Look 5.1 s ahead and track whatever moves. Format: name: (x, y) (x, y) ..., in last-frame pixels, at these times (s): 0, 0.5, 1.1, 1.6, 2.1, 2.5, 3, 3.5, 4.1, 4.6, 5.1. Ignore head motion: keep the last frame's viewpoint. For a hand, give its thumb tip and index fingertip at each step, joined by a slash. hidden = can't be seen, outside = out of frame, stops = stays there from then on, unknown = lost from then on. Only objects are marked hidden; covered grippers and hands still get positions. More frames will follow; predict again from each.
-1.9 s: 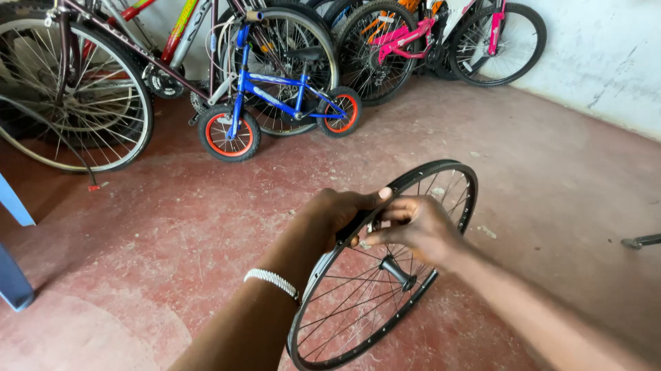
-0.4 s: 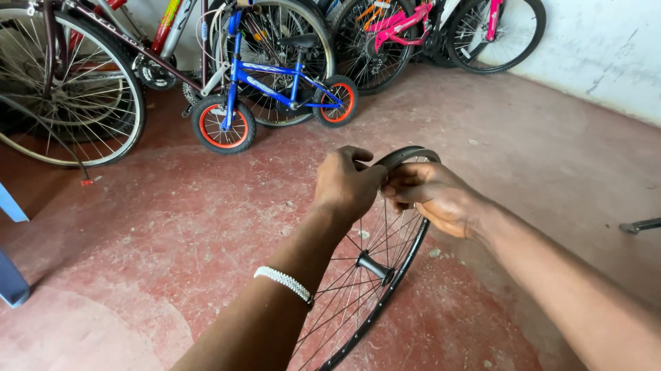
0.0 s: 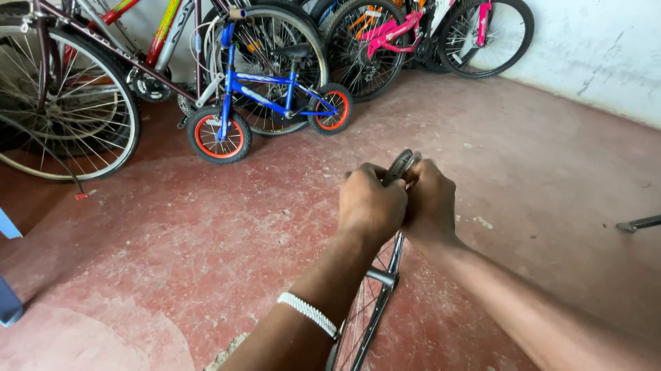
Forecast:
small round metal spoke wrench: (393, 191) (398, 190) (401, 196) (399, 197) (398, 199) (397, 200) (396, 197) (382, 207) (376, 211) (374, 208) (369, 205)
left hand: (400, 187)/(390, 184) (391, 181)/(379, 169) (388, 186)/(383, 175) (397, 197)/(397, 199) (401, 181)/(391, 194) (384, 182)/(375, 197) (379, 178)/(368, 197) (378, 179)/(367, 199) (378, 182)/(367, 198) (375, 182)/(363, 196) (370, 180)/(360, 200)
right hand: (400, 186)/(404, 183) (397, 198)/(388, 181) (399, 209)/(404, 196) (397, 185)/(409, 200) (402, 174)/(411, 189) (391, 211)/(400, 208) (396, 208)/(408, 197) (387, 210)/(394, 198) (380, 215)/(385, 199) (382, 213)/(372, 197) (361, 213)/(357, 197)

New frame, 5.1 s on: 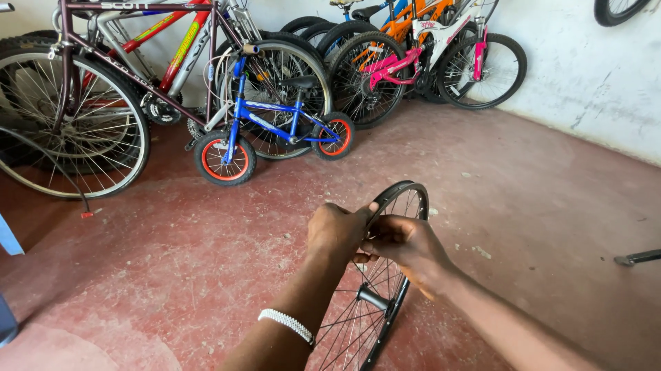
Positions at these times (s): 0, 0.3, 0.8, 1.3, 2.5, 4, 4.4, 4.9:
black spoked bicycle wheel without tire: (374, 299) (372, 296) (375, 297) (370, 300) (367, 300) (370, 337) (364, 355) (365, 370)
small round metal spoke wrench: (368, 238) (367, 236) (365, 235) hidden (344, 232) (364, 251) (362, 262) (369, 262)
left hand: (369, 214)/(359, 232) (365, 208)/(358, 230) (359, 209)/(352, 229) (362, 215)/(360, 223) (338, 209)/(331, 228) (354, 254)/(360, 236) (345, 268)/(365, 237) (350, 265)/(372, 237)
right hand: (360, 247)/(357, 230) (368, 243)/(356, 230) (362, 250)/(355, 233) (352, 256)/(347, 258) (335, 242)/(342, 227) (362, 265)/(362, 238) (361, 277)/(360, 259) (368, 267)/(370, 253)

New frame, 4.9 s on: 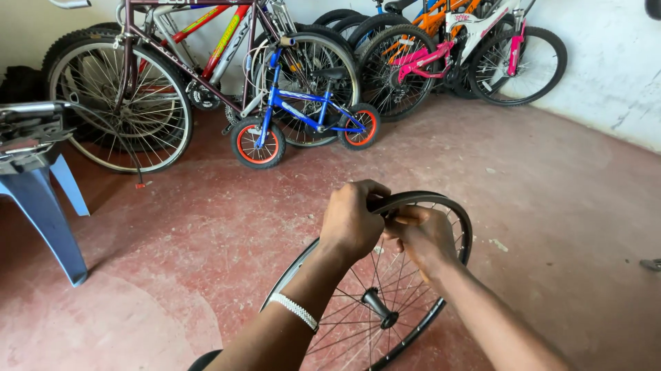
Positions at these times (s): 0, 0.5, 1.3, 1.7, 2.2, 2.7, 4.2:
black spoked bicycle wheel without tire: (379, 307) (384, 286) (394, 287) (391, 286) stops
small round metal spoke wrench: (388, 223) (396, 223) (408, 224) (391, 222) (385, 210) (397, 211) (388, 211)
left hand: (371, 220)/(392, 198) (390, 210)/(402, 191) (394, 199)/(394, 198) (381, 199)/(382, 198) (377, 196)/(381, 191) (385, 197)/(382, 207) (376, 195)/(381, 191)
right hand: (387, 227)/(390, 215) (402, 212)/(413, 215) (406, 232)/(409, 230) (395, 233)/(399, 227) (389, 221)/(387, 212) (392, 212)/(394, 213) (391, 216)/(388, 208)

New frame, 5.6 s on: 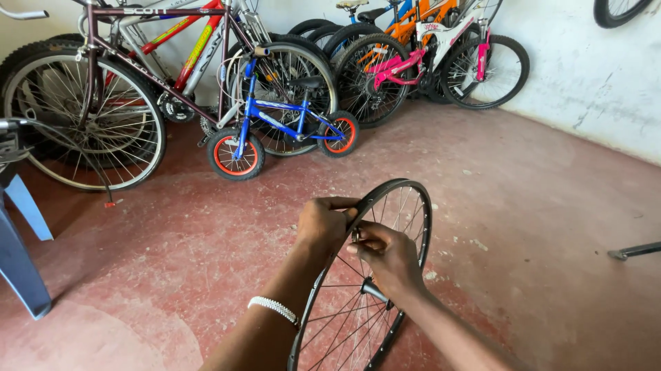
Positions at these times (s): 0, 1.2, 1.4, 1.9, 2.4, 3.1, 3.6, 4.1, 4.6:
black spoked bicycle wheel without tire: (376, 292) (382, 293) (383, 294) (386, 299) (390, 302) (392, 303) (392, 308) (394, 304) (401, 311)
small round metal spoke wrench: (357, 236) (363, 233) (367, 239) (370, 237) hidden hidden hidden hidden hidden
left hand: (351, 212)/(356, 202) (362, 212)/(353, 214) (368, 215)/(362, 218) (366, 214)/(364, 215) (395, 221)/(379, 230) (390, 232)/(382, 230) (390, 239)/(388, 227) (390, 230)/(384, 220) (392, 225)/(391, 214)
right hand: (348, 251)/(355, 234) (370, 247)/(366, 235) (366, 247)/(368, 229) (359, 252)/(365, 238) (387, 232)/(392, 238) (396, 252)/(377, 244) (392, 249)/(385, 242) (397, 229)/(392, 229) (394, 228)/(402, 232)

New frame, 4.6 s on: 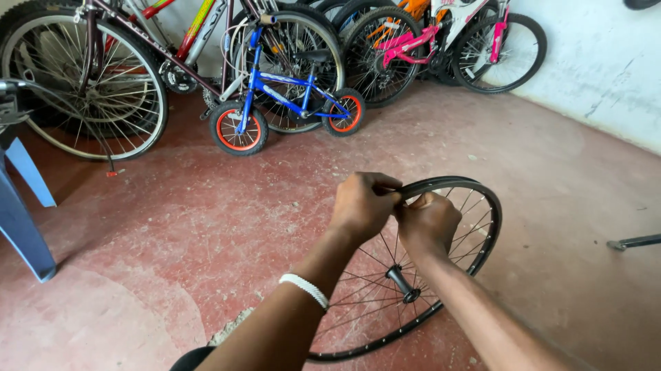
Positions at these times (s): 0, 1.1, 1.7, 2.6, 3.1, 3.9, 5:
black spoked bicycle wheel without tire: (402, 283) (394, 276) (393, 278) (393, 277) (393, 274) (384, 272) (387, 274)
small round metal spoke wrench: hidden (405, 205) (387, 204) (398, 204) (391, 206) (381, 210) (372, 214)
left hand: (398, 200)/(398, 189) (377, 191)/(381, 187) (375, 190)/(379, 191) (390, 196)/(383, 200) (387, 197)/(383, 189) (360, 194)/(364, 185) (372, 195)/(361, 217)
right hand: (400, 203)/(407, 208) (405, 215)/(405, 214) (389, 213)/(388, 203) (388, 202)/(397, 208) (393, 205)/(404, 208) (385, 212)/(389, 210) (365, 221)/(370, 211)

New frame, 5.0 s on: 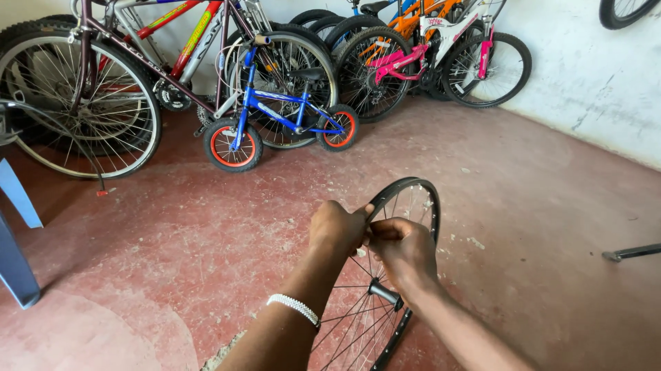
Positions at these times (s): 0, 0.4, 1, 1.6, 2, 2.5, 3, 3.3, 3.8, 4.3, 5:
black spoked bicycle wheel without tire: (385, 294) (390, 293) (388, 293) (391, 292) (397, 291) (401, 294) (394, 287) (394, 288) (394, 288) (389, 287) (396, 291)
small round metal spoke wrench: (369, 233) (373, 231) (368, 233) (383, 234) (384, 236) (385, 238) (385, 240) (391, 224) (391, 234) (383, 237) (381, 235)
left hand: (368, 213)/(357, 236) (367, 209)/(366, 226) (366, 211)/(352, 218) (360, 216)/(363, 218) (384, 226)/(385, 220) (392, 236)/(394, 219) (384, 227)/(378, 216) (382, 225)/(378, 216) (387, 224)/(379, 214) (377, 222)/(373, 214) (386, 221)/(383, 206)
right hand: (361, 240)/(366, 230) (374, 245)/(371, 214) (351, 246)/(359, 234) (368, 233)/(380, 227) (384, 223)/(394, 240) (400, 220)/(401, 228) (391, 247)/(387, 245) (404, 227)/(389, 216) (407, 240)/(387, 231) (386, 243)/(370, 234) (375, 244)/(374, 239)

